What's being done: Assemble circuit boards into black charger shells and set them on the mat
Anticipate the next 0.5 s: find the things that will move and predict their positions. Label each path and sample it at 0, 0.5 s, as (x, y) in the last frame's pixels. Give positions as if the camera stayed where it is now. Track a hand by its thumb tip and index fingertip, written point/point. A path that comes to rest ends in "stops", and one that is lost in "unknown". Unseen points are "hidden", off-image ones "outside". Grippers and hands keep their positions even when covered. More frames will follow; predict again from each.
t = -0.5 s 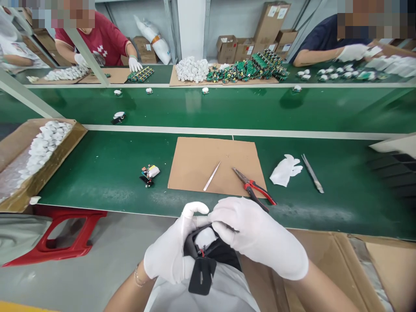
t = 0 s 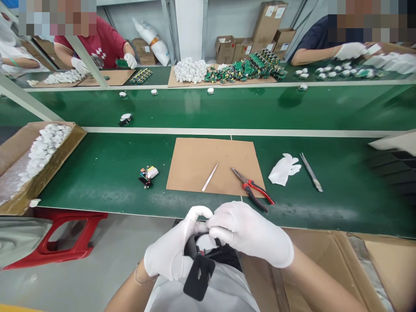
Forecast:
black charger shell: (202, 241) (188, 187)
circuit board with black plug cap: (205, 246) (170, 176)
left hand: (210, 276)/(213, 225) (173, 179)/(188, 178)
right hand: (215, 224)/(218, 238) (227, 195)/(220, 195)

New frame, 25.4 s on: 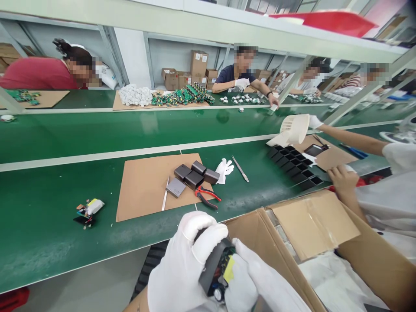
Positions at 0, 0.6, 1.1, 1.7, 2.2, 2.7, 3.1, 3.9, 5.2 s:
black charger shell: (214, 267) (206, 255) (194, 248) (175, 221) (162, 208) (99, 232) (43, 254) (87, 242) (175, 259)
circuit board with black plug cap: (233, 279) (221, 264) (204, 253) (155, 205) (152, 192) hidden hidden hidden (160, 238)
left hand: (219, 261)/(226, 231) (210, 255)/(217, 224) (198, 248)/(204, 221) (168, 213)/(176, 197) (144, 191)/(173, 192) unknown

